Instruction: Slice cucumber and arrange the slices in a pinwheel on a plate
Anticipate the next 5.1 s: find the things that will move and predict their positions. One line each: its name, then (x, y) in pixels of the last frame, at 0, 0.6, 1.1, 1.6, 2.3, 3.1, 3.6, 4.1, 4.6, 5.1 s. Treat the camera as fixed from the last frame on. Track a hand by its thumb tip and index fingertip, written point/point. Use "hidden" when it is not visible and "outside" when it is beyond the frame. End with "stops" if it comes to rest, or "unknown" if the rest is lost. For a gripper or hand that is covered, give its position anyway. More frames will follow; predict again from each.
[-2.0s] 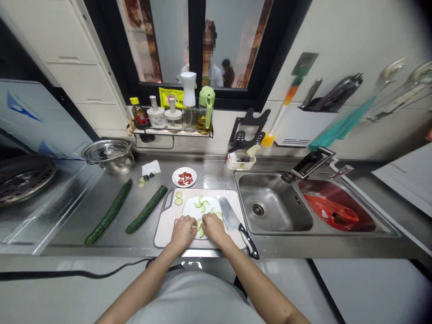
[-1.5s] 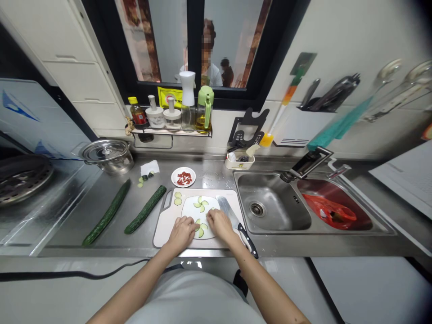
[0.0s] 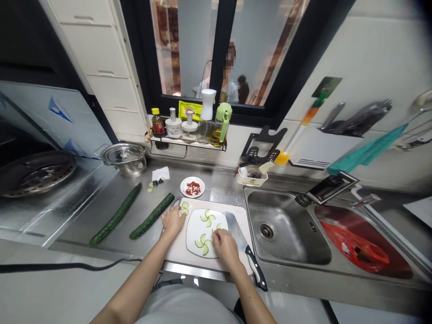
thin cucumber slice: (184, 212) (186, 212) (194, 217) (201, 229) (199, 220) (196, 214) (197, 216) (195, 222) stops
left hand: (184, 213)/(181, 208) (184, 212)/(183, 209) (193, 215)/(191, 213) (200, 224)/(198, 221) (198, 215)/(198, 214) (197, 215)/(194, 204) (199, 216)/(195, 204) (195, 223)/(196, 215) (191, 223)/(197, 217) (192, 223)/(197, 219)
right hand: (216, 234)/(214, 238) (215, 231)/(213, 235) (207, 215)/(205, 215) (202, 222)/(201, 223) (202, 216)/(203, 218) (200, 217)/(199, 219) (199, 217)/(199, 221) (200, 226)/(197, 229) stops

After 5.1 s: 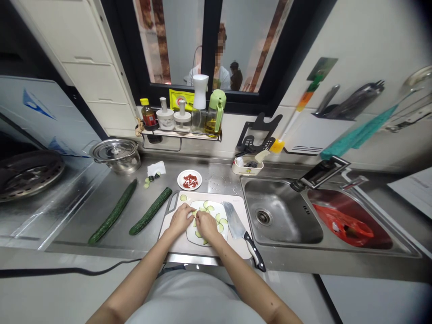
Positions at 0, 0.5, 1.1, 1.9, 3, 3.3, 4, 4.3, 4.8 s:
thin cucumber slice: (183, 198) (183, 198) (183, 198) (183, 198) (184, 196) (190, 192) (199, 195) stops
left hand: (192, 215)/(196, 211) (193, 213)/(195, 210) (192, 214)/(194, 211) (187, 207)/(188, 203) (184, 195)/(183, 195) (191, 189)/(188, 189) (193, 188)/(197, 192) (195, 191)/(202, 198) (198, 197)/(198, 189)
right hand: (198, 217)/(197, 218) (197, 222)/(197, 222) (198, 222)/(198, 222) (201, 216)/(199, 214) (208, 216)/(205, 218) (209, 204)/(205, 203) (203, 190)/(202, 193) (202, 192)/(202, 195) (202, 196)/(202, 198)

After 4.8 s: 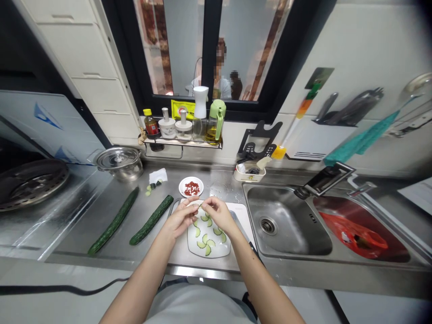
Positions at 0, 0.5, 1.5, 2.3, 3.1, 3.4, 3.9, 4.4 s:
thin cucumber slice: (198, 203) (198, 204) (196, 222) stops
left hand: (199, 206)/(198, 198) (200, 207)/(197, 201) (193, 223)/(193, 221) (191, 226)/(192, 226) (192, 225)/(193, 224) stops
right hand: (203, 204)/(203, 207) (201, 207)/(201, 210) (199, 222)/(200, 224) (199, 224)/(200, 224) (205, 219)/(205, 220) (200, 223)/(199, 223) stops

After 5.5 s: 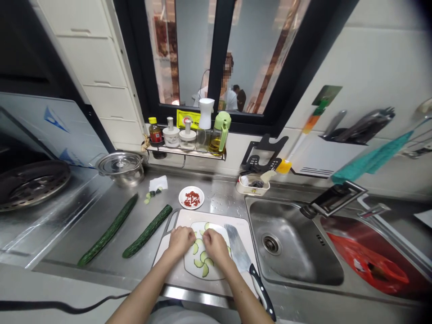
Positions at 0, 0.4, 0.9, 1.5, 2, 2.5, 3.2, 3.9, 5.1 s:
small red garnish piece: hidden hidden hidden (187, 196) (207, 230) (207, 234) (204, 228) stops
left hand: (193, 236)/(192, 239) (183, 201)/(184, 201) (184, 199)/(185, 200) (186, 198)/(186, 199) (205, 231)/(205, 233) (205, 235)/(205, 236) (200, 227)/(201, 226) (205, 230)/(204, 228) (206, 230)/(205, 227)
right hand: (207, 235)/(204, 238) (222, 235)/(219, 239) (224, 237)/(222, 241) (226, 235)/(223, 238) (212, 232)/(210, 235) (211, 235)/(209, 238) (211, 230)/(211, 232) stops

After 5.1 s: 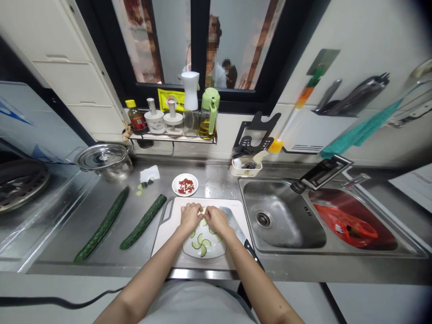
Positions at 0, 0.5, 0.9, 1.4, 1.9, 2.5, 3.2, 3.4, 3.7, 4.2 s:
small red garnish piece: hidden hidden hidden hidden (185, 187) (195, 191) (210, 215) (211, 215) (212, 217) (219, 223)
left hand: (202, 214)/(201, 212) (199, 213)/(199, 212) (187, 201)/(187, 200) (184, 187)/(184, 187) (186, 185)/(186, 186) (198, 191)/(196, 192) (210, 215)/(209, 215) (210, 216)/(209, 216) stops
right hand: (207, 214)/(207, 215) (210, 211)/(210, 213) (214, 219)/(212, 222) (220, 224)/(219, 229) (221, 225)/(220, 230) (218, 222)/(217, 226) (213, 216)/(211, 216) (213, 217)/(211, 217) (215, 217)/(212, 219) (222, 224)/(219, 226)

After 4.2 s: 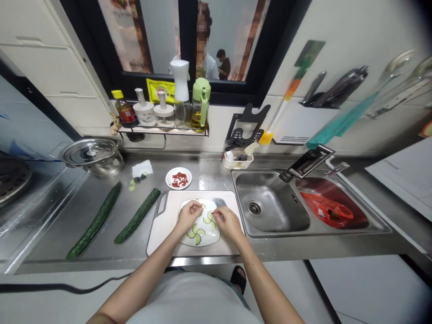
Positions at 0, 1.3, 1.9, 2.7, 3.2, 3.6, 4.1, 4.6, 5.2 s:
left hand: (203, 208)/(201, 208) (208, 220)/(209, 219) (207, 219)/(208, 218) (209, 218)/(209, 217) (210, 216)/(209, 216) (210, 215)/(209, 215) (188, 195)/(188, 195) (171, 181)/(171, 183) (177, 181)/(174, 182)

